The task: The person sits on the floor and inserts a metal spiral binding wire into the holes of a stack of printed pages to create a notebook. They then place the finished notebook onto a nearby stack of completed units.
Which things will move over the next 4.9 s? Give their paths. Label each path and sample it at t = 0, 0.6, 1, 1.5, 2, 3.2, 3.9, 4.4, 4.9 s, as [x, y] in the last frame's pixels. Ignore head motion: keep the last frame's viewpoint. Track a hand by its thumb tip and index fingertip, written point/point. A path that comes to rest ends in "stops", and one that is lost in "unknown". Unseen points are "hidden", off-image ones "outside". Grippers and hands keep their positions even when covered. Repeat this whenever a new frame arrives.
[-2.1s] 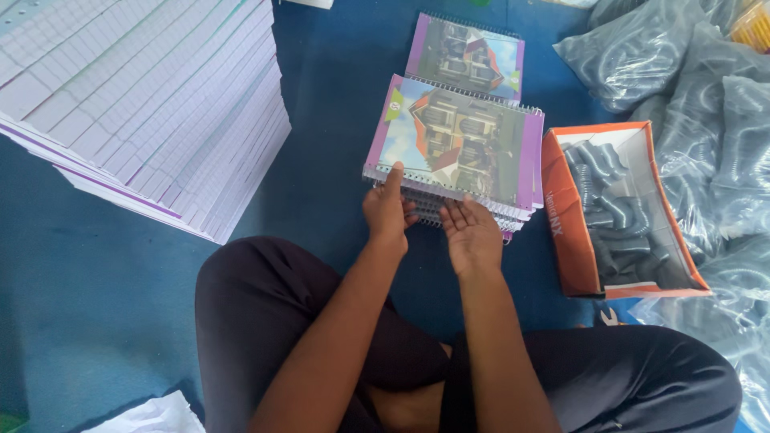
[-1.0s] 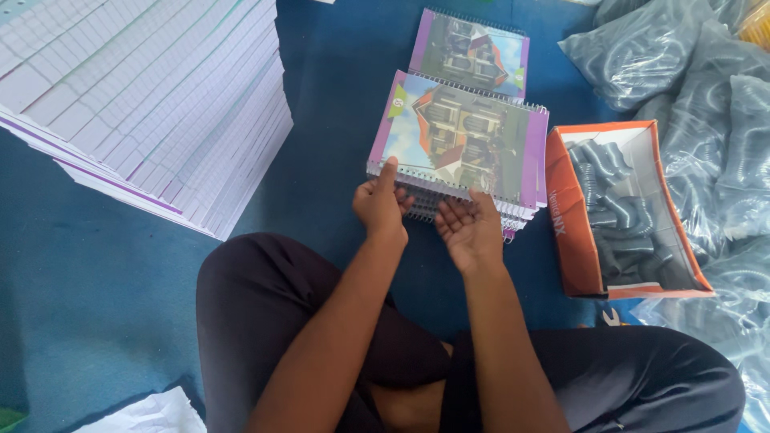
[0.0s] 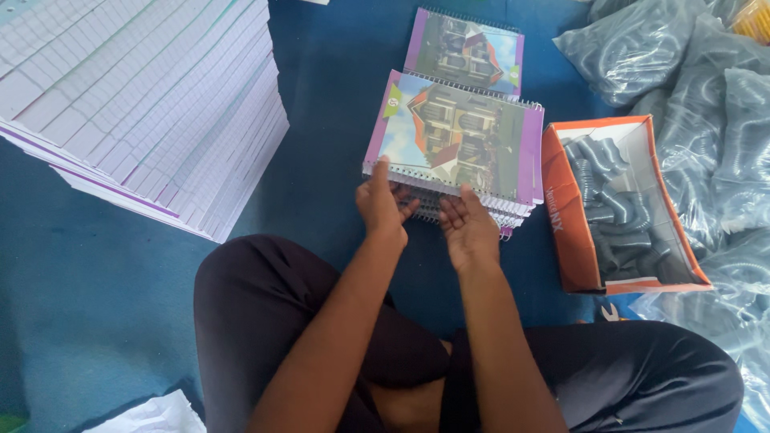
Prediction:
left hand: [384, 160]/[392, 175] [382, 156]/[387, 181] [380, 157]/[393, 171] [379, 160]/[388, 171] [384, 169]/[386, 172] [395, 166]/[398, 172] [396, 166]/[399, 172] [397, 175]/[402, 177] [405, 172]/[408, 178]
right hand: [465, 188]/[459, 192] [481, 189]/[471, 190] [530, 205]/[504, 196] [530, 200]/[504, 206] stops

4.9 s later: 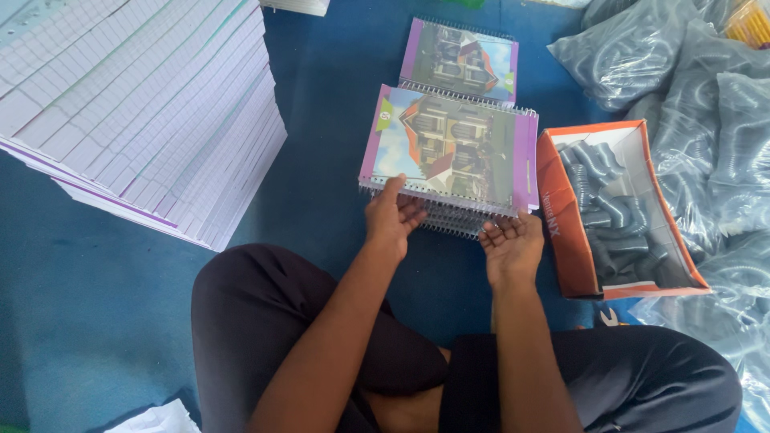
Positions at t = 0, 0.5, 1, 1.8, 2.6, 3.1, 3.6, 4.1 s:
left hand: [403, 179]/[406, 184] [409, 181]/[414, 186] [390, 168]/[389, 189] [376, 171]/[384, 181] [381, 179]/[384, 179] [389, 178]/[385, 177] [386, 166]/[392, 182] [405, 181]/[404, 180]
right hand: [526, 210]/[506, 212] [529, 197]/[507, 223] [503, 209]/[497, 210] [512, 196]/[491, 208] [513, 201]/[492, 202] [508, 201]/[497, 202] [510, 193]/[502, 205] [495, 204]/[494, 201]

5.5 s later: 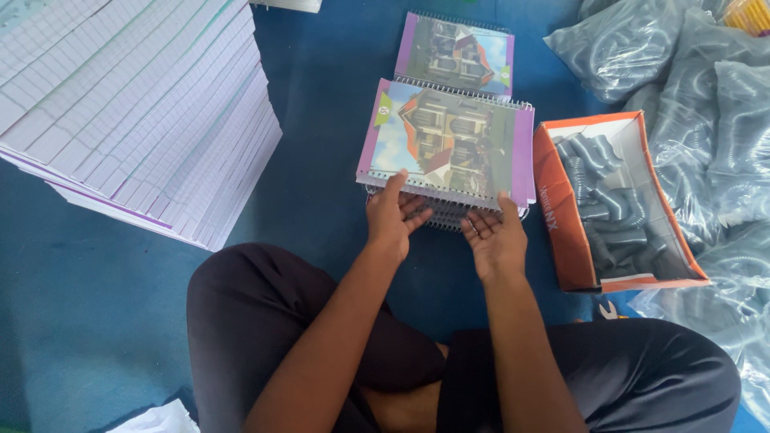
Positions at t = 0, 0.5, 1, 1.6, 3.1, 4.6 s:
left hand: [403, 176]/[408, 181] [416, 180]/[422, 203] [468, 221]/[462, 240] [523, 199]/[525, 201] [524, 219]/[513, 214] [516, 227]/[527, 204]
right hand: [504, 197]/[491, 204] [507, 214]/[502, 217] [521, 221]/[517, 216] stops

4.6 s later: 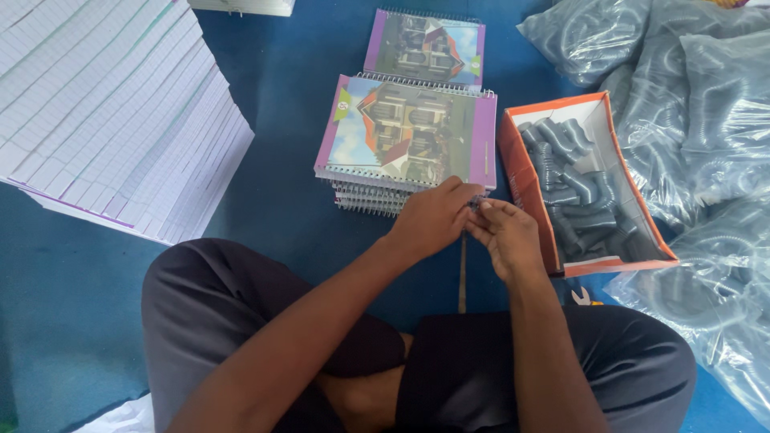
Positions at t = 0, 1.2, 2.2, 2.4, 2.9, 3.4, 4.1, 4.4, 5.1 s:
left hand: [468, 211]/[478, 188] [474, 202]/[471, 192] [477, 206]/[478, 193] [472, 208]/[476, 195] [472, 208]/[478, 193] [474, 216]/[481, 193] [449, 200]/[460, 174] [371, 178]/[375, 160] [337, 175]/[345, 183]
right hand: [487, 203]/[478, 204] [485, 196]/[482, 194] [488, 195]/[488, 194] [486, 196]/[478, 197] [490, 200]/[482, 207] [489, 199]/[480, 204] [498, 200]/[489, 197] [487, 207]/[483, 198] [481, 185]/[482, 190]

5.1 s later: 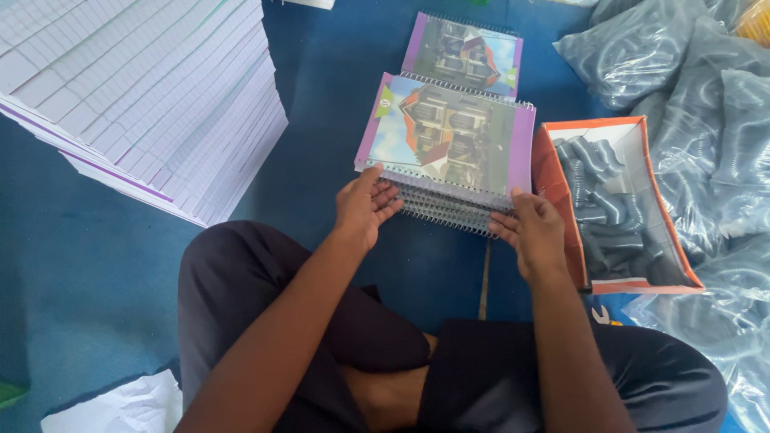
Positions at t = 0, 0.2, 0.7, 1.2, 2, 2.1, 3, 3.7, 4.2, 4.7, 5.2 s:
purple notebook with house cover: [445, 140] [447, 139] [440, 149] [446, 154] [438, 143] [443, 158] [416, 214] [422, 205] stops
metal spiral binding wire: [436, 185] [437, 185] [413, 191] [404, 189] [414, 96] [432, 108] [421, 183] [429, 169] [430, 163] stops
left hand: [376, 169]/[380, 178] [372, 166]/[373, 178] [372, 158]/[371, 163] [389, 159]/[377, 148] [443, 87]/[449, 57] [455, 110]/[467, 87] [503, 207]/[497, 175] [500, 195]/[495, 180] [497, 195]/[513, 175] [511, 196]/[510, 184] [512, 182]/[508, 177]
right hand: [519, 192]/[516, 197] [514, 196]/[517, 197] [482, 219]/[476, 224] [461, 240]/[476, 252] [502, 93]/[552, 33] [504, 108]/[525, 61] [498, 203]/[497, 188] [510, 202]/[504, 192] [513, 199]/[505, 190] [511, 201]/[504, 196] [514, 192]/[505, 189]

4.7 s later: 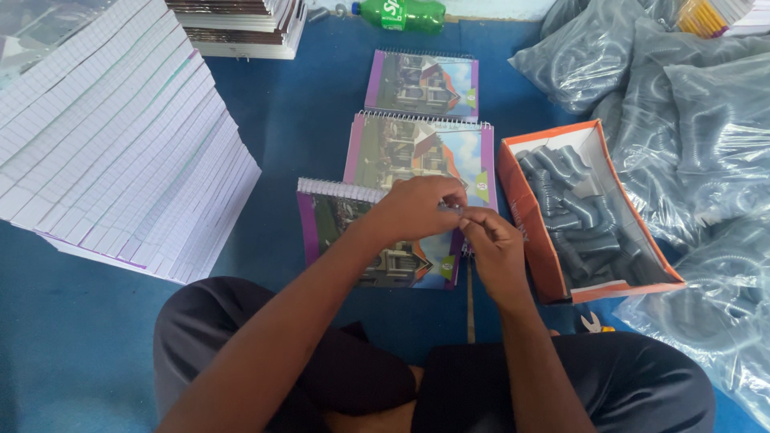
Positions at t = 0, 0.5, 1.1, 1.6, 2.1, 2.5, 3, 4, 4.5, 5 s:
left hand: [460, 221]/[459, 209] [459, 207]/[456, 203] [458, 213]/[454, 209] [455, 201]/[455, 202] [458, 202]/[453, 204] [455, 209]/[457, 207] [450, 211]/[456, 197] [446, 234]/[462, 206] [439, 209]/[462, 191] [443, 208]/[458, 199]
right hand: [465, 224]/[459, 220] [466, 215]/[458, 213] [467, 214]/[458, 206] [463, 211]/[459, 203] [459, 210]/[458, 210] [464, 208]/[462, 213] [463, 214]/[456, 206] [478, 205]/[468, 198] [474, 204]/[465, 206] [471, 200]/[470, 205]

